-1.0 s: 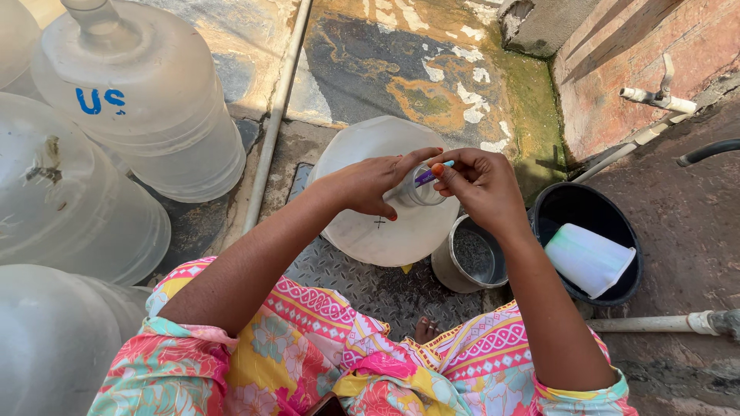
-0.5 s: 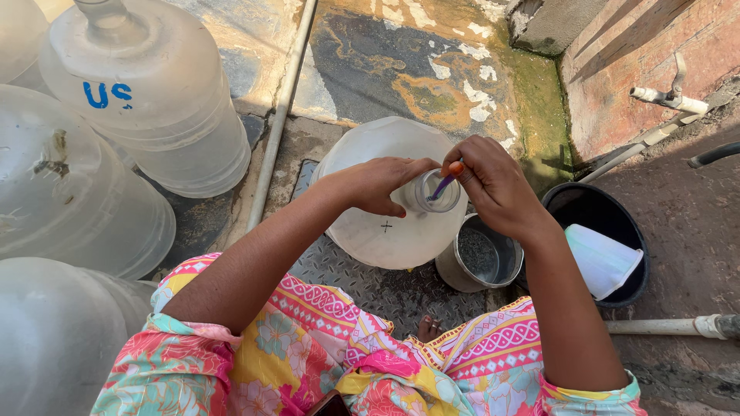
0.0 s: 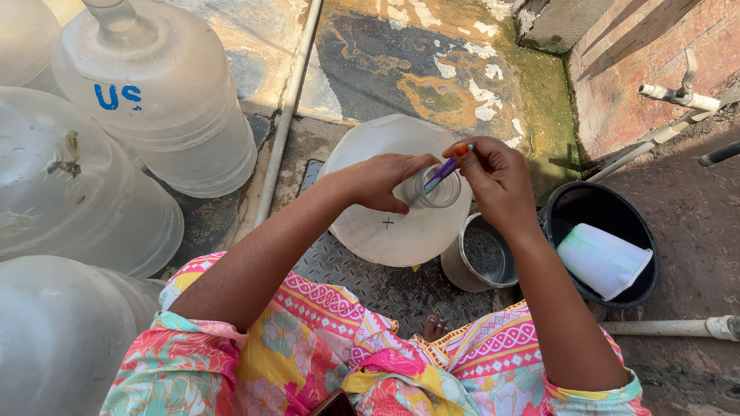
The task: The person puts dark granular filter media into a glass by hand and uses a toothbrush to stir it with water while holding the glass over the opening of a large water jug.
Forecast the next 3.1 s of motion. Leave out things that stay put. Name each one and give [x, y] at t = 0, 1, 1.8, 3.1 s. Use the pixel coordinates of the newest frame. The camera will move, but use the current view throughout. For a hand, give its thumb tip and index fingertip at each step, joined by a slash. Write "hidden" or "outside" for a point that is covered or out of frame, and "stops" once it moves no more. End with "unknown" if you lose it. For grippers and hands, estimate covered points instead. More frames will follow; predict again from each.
purple toothbrush: [443, 172] [432, 188] [454, 194] [431, 200]
right hand: [458, 149]/[449, 152] [440, 162]/[437, 164] [471, 182]/[467, 184] [438, 178]/[436, 180]

